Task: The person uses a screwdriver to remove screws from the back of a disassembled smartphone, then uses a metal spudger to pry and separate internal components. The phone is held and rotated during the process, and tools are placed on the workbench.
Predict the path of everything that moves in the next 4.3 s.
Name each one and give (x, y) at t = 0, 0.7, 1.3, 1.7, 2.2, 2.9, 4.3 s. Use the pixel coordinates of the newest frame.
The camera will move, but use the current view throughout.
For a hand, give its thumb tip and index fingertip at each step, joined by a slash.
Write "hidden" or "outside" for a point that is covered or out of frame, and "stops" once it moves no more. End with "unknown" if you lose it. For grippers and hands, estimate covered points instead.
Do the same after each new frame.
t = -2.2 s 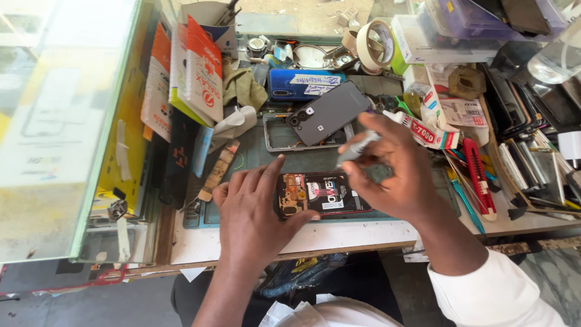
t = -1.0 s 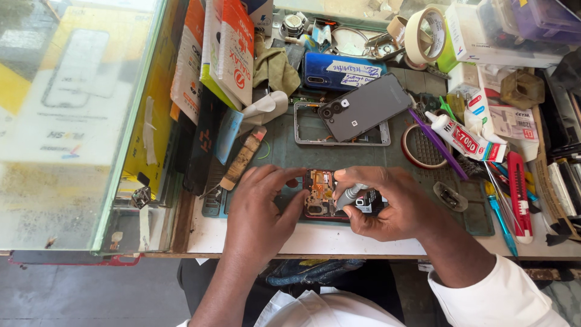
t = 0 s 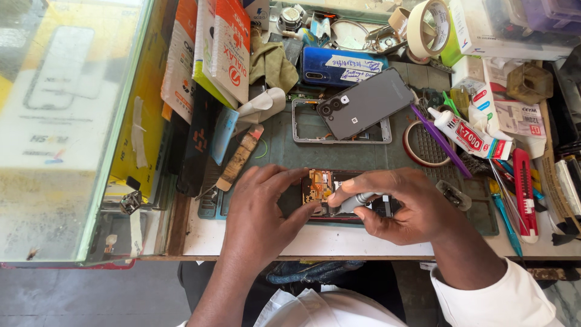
silver precision screwdriver: (354, 202) (355, 206) (366, 191) (368, 194) (371, 180) (371, 166) (323, 174)
opened red smartphone with exposed battery: (350, 195) (350, 193) (351, 193) (352, 192) (352, 195) (351, 198) (338, 203)
left hand: (315, 208)/(303, 172) (316, 206)/(304, 170) (318, 213)/(313, 156) (321, 217)/(319, 149) (320, 215)/(313, 152) (283, 184)/(292, 164) (315, 219)/(283, 182)
right hand: (353, 211)/(345, 182) (344, 224)/(345, 191) (366, 196)/(360, 160) (364, 200)/(363, 172) (363, 191)/(376, 157) (363, 176)/(382, 137) (316, 186)/(324, 156)

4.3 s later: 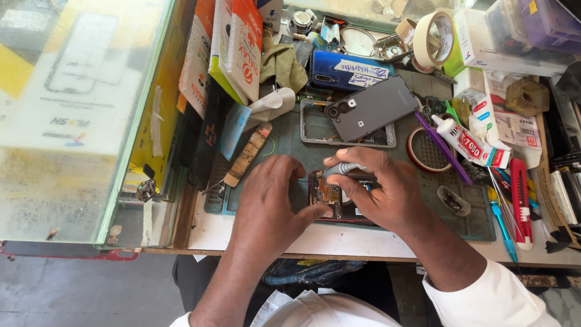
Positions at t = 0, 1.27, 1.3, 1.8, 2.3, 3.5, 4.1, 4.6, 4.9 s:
silver precision screwdriver: (340, 169) (341, 163) (341, 162) (345, 162) (348, 161) (359, 159) (476, 138) (488, 164) (484, 163)
opened red smartphone with exposed battery: (354, 198) (356, 198) (356, 199) (357, 198) (358, 199) (362, 199) (368, 200) stops
left hand: (329, 214)/(299, 176) (328, 214)/(297, 190) (328, 214)/(297, 190) (330, 214)/(300, 189) (332, 214)/(302, 191) (338, 217)/(307, 196) (341, 219)/(313, 196) stops
right hand: (332, 181)/(343, 151) (349, 170)/(340, 134) (343, 172)/(342, 135) (345, 170)/(345, 134) (349, 166)/(347, 133) (355, 175)/(366, 123) (460, 145)/(473, 127) (477, 168)/(487, 161) (477, 164)/(488, 155)

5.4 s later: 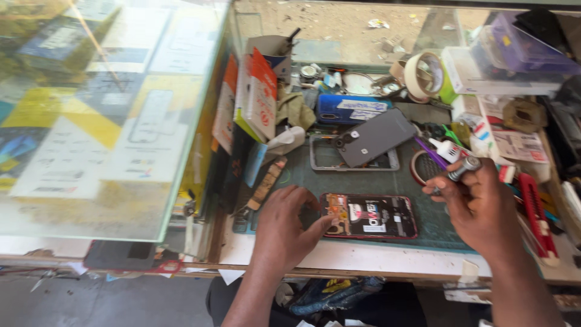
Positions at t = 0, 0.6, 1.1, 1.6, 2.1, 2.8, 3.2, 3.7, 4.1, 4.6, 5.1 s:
silver precision screwdriver: (456, 174) (373, 166) (355, 180) (342, 190) (337, 196) (335, 192) stops
left hand: (332, 221)/(311, 210) (308, 205)/(307, 193) (297, 198)/(299, 189) (306, 204)/(300, 188) (303, 202)/(300, 191) stops
right hand: (443, 181)/(453, 174) (359, 177)/(374, 135) (346, 193)/(355, 159) (333, 206)/(339, 172) (326, 213)/(334, 181) (328, 202)/(321, 174) (333, 206)/(323, 178) (331, 203)/(322, 176) (343, 202)/(323, 177) (333, 206)/(325, 176) (335, 201)/(322, 173)

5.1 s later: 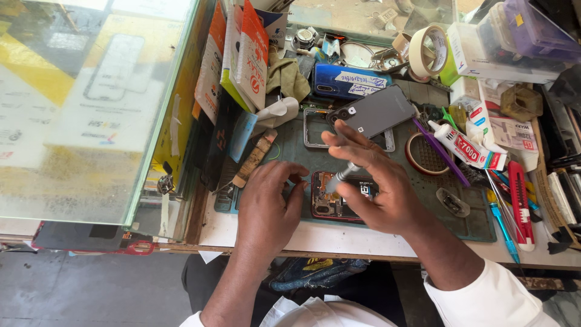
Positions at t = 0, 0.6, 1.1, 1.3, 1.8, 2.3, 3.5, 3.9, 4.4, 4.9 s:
silver precision screwdriver: (341, 176) (339, 180) (339, 175) (337, 180) (424, 148) (481, 161) (433, 199) (457, 221) (453, 222) (413, 222)
left hand: (299, 187)/(302, 175) (300, 186)/(302, 176) (299, 188)/(301, 176) (299, 187)/(301, 176) (302, 187)/(304, 173) (317, 184)/(319, 172) (329, 193)/(326, 163) (330, 201)/(329, 168) (327, 205)/(327, 170) (326, 205)/(323, 168)
right hand: (341, 185)/(332, 151) (349, 175)/(329, 153) (338, 188)/(336, 146) (334, 194)/(332, 149) (412, 159)/(422, 123) (469, 164)/(479, 154) (428, 204)/(435, 197) (454, 233)/(452, 208) (454, 232)/(455, 210) (405, 231)/(456, 189)

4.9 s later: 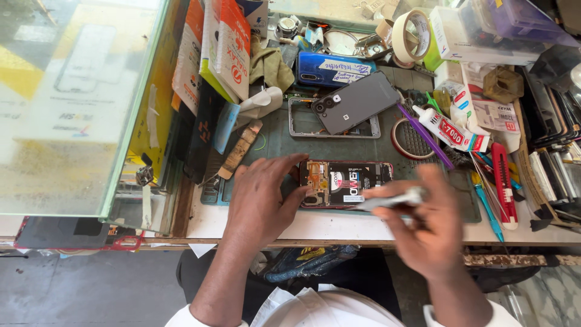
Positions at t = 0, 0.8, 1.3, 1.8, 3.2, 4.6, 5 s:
silver precision screwdriver: (390, 201) (337, 200) (327, 203) (326, 199) (330, 197) (339, 193) (339, 195)
left hand: (308, 190)/(303, 153) (297, 191)/(295, 155) (293, 190)/(292, 158) (293, 191)/(291, 158) (293, 191)/(292, 158) (299, 188)/(298, 154) (301, 189)/(298, 156)
right hand: (384, 211)/(430, 165) (327, 210)/(342, 183) (318, 220)/(315, 198) (337, 199)/(324, 178) (336, 200)/(327, 174) (321, 210)/(340, 166) (334, 206)/(344, 164)

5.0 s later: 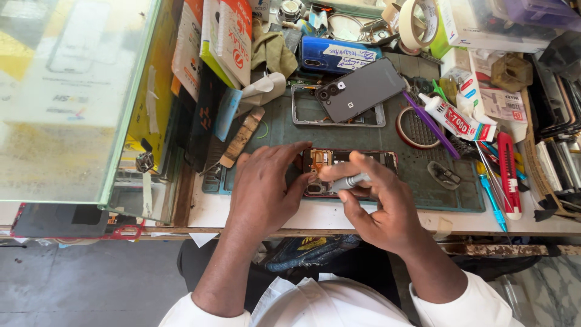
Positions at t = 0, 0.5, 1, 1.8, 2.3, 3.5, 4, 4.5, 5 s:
silver precision screwdriver: (349, 183) (414, 164) (492, 156) (453, 172) (392, 172) (345, 169) (329, 164) stops
opened red smartphone with exposed battery: (350, 174) (354, 172) (364, 170) (364, 171) (362, 176) (343, 179) (342, 179) (336, 182) (332, 183)
left hand: (307, 177)/(305, 142) (311, 175)/(308, 140) (319, 176)/(318, 140) (319, 175)/(319, 140) (315, 180)/(316, 143) (299, 183)/(299, 147) (297, 185)/(297, 148) (294, 185)/(292, 150) (292, 187)/(290, 152)
right hand: (342, 195)/(355, 150) (403, 173)/(436, 131) (481, 156)/(493, 144) (448, 177)/(450, 172) (371, 170)/(365, 161) (329, 176)/(329, 154) (321, 174)/(331, 153) (319, 175)/(317, 144) (314, 179)/(313, 154)

